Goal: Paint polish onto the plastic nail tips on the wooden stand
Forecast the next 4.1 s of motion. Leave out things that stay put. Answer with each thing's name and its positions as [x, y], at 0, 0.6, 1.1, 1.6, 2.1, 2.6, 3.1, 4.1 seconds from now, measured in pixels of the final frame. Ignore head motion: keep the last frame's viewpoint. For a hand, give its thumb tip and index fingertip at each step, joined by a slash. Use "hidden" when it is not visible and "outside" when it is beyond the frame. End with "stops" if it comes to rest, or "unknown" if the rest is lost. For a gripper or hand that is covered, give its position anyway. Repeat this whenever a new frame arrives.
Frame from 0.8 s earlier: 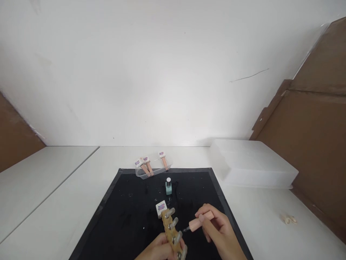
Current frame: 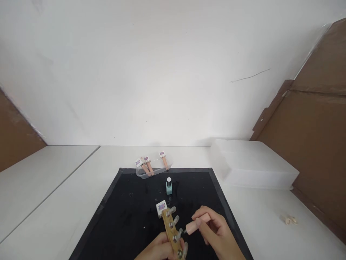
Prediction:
left hand: [176, 256]/[184, 248] [176, 257]/[184, 252] [175, 257]/[182, 253] [174, 258]/[183, 251] [175, 258]/[184, 251] [174, 259]/[184, 253] stops
right hand: [196, 215]/[192, 221] [196, 213]/[194, 221] [201, 209]/[197, 219] [198, 209]/[195, 220] [198, 210]/[194, 220] [197, 210]/[193, 220] [197, 211]/[193, 221] [200, 212]/[195, 223]

